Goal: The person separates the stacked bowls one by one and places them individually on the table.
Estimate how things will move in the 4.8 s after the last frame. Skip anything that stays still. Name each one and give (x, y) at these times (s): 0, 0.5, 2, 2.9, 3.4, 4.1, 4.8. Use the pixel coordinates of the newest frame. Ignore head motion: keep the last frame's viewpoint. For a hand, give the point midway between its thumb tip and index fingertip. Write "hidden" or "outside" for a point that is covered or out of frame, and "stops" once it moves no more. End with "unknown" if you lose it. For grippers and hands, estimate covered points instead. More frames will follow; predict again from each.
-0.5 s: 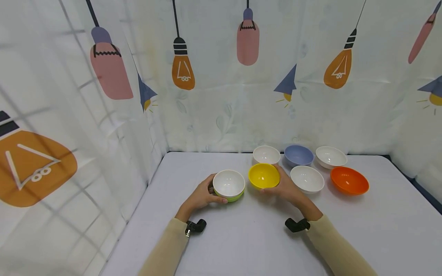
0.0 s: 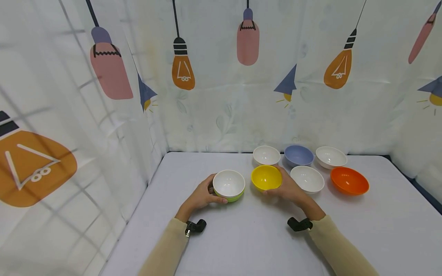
right hand: (262, 180) (264, 181) (264, 179) (254, 177) (236, 186) (226, 185) (224, 186)

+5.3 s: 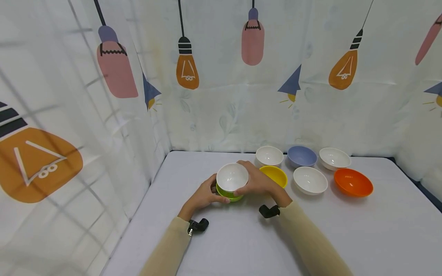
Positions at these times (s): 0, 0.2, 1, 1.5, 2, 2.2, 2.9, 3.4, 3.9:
small white bowl: (232, 178) (233, 175) (242, 170) (245, 168) (244, 174) (243, 176) (238, 181) (234, 180) (233, 180)
lime green bowl: (231, 189) (231, 189) (232, 186) (230, 179) (230, 167) (230, 164) (233, 159) stops
left hand: (221, 188) (220, 188) (222, 186) (220, 180) (219, 169) (218, 164) (220, 160) stops
right hand: (229, 178) (229, 176) (237, 172) (242, 171) (241, 175) (240, 177) (234, 183) (232, 183) (231, 183)

